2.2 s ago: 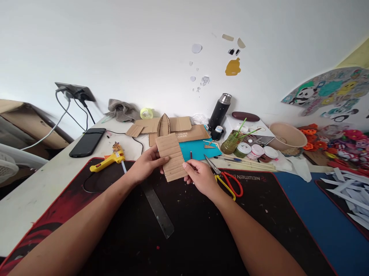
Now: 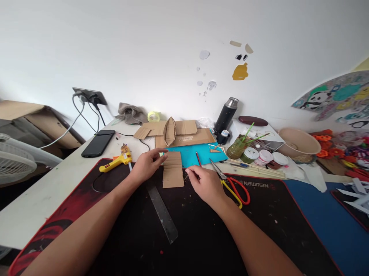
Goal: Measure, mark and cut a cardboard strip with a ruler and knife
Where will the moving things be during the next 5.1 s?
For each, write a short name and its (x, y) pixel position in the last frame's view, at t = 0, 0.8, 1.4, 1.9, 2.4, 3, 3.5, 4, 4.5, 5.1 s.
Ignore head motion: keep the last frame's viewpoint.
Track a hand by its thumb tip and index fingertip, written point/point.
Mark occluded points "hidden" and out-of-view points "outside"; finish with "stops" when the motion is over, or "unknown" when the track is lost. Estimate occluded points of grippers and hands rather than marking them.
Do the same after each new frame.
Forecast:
left hand: (168, 154)/(168, 153) (172, 166)/(169, 168) (172, 165)/(169, 168) (173, 166)/(172, 170) (172, 169)/(167, 173) (175, 176)/(172, 179) (176, 176)/(171, 181) (176, 177)/(171, 182) (176, 176)/(170, 181) (156, 208)/(163, 197)
right hand: (188, 169)/(186, 174) (187, 178)/(184, 178) (192, 176)/(191, 178) (194, 163)/(192, 163) (185, 172)/(185, 173) (184, 174)/(184, 173) (183, 178)/(183, 174) (183, 186)/(182, 176) (183, 189)/(181, 174) (185, 183)/(182, 171)

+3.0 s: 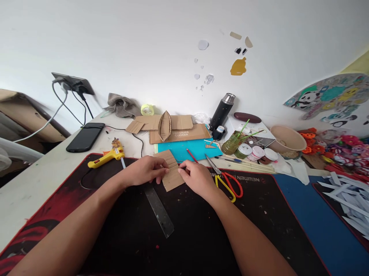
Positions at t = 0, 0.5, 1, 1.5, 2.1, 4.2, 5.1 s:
clear plastic ruler: (157, 207) (157, 207) (157, 207) (157, 207) (159, 212) (167, 145) (167, 145)
left hand: (171, 171)/(167, 175) (171, 172)/(166, 177) (171, 173)/(166, 178) (171, 172)/(165, 177) (151, 205)/(158, 193) unknown
right hand: (179, 169)/(179, 169) (178, 174)/(178, 170) (178, 182)/(177, 171) (178, 185)/(176, 170) (180, 178)/(177, 167) (181, 167)/(178, 167) (185, 160)/(179, 163)

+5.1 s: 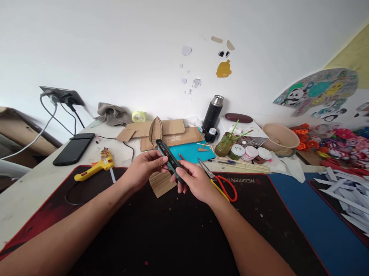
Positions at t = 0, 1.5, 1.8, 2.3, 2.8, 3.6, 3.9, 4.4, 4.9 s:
rectangular cardboard piece: (161, 181) (162, 179) (162, 178) (161, 179) (164, 178) (164, 175) (165, 170) (166, 164) (164, 158)
dark green utility knife: (171, 161) (180, 160) (182, 159) (187, 156) (185, 156) (177, 154) (197, 161) (233, 184) (227, 176)
left hand: (172, 159)/(167, 162) (157, 188)/(168, 167) (162, 189)/(165, 169) (161, 188)/(163, 170) (163, 188)/(167, 170) (164, 184)/(166, 166) (166, 182)/(168, 160) (165, 172)/(167, 152) (164, 164)/(163, 146)
right hand: (173, 167)/(169, 169) (179, 161)/(177, 166) (182, 159)/(179, 165) (188, 154)/(183, 159) (186, 153)/(183, 159) (178, 156)/(176, 157) (197, 164)/(194, 167) (233, 189)/(228, 188) (228, 178)/(223, 178)

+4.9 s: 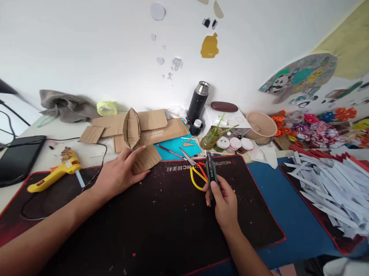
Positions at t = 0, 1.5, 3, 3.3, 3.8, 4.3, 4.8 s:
rectangular cardboard piece: (144, 160) (118, 176) (122, 186) (123, 182) (119, 180) stops
clear plastic ruler: (137, 152) (137, 152) (137, 152) (137, 152) (137, 152) (119, 158) (141, 186)
dark green utility knife: (212, 176) (165, 177) (159, 176) (166, 160) stops
red pencil: (170, 151) (170, 151) (170, 151) (169, 152) (172, 151) (159, 172) (169, 152)
left hand: (146, 168)/(142, 147) (132, 200)/(138, 184) (121, 197)/(144, 193) (121, 188)/(145, 190) (115, 161)/(123, 158) (110, 158)/(112, 163) (117, 200)/(122, 199)
right hand: (212, 180)/(208, 177) (167, 183)/(168, 180) (161, 181)/(162, 169) (172, 160)/(172, 154) (171, 158)/(173, 160) (165, 184)/(155, 185) (169, 162)/(163, 161)

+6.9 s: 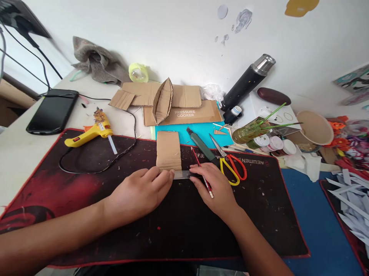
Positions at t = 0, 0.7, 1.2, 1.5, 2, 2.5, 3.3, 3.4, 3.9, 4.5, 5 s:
clear plastic ruler: (180, 175) (172, 178) (172, 176) (171, 175) (173, 173) (172, 175) stops
left hand: (161, 179)/(172, 175) (157, 183)/(162, 167) (156, 179)/(164, 164) (156, 179)/(164, 164) (156, 180)/(162, 165) (156, 178)/(161, 170) (156, 182)/(163, 167) (156, 182)/(163, 167) (155, 181)/(157, 175) (156, 182)/(156, 174) (156, 183)/(151, 176)

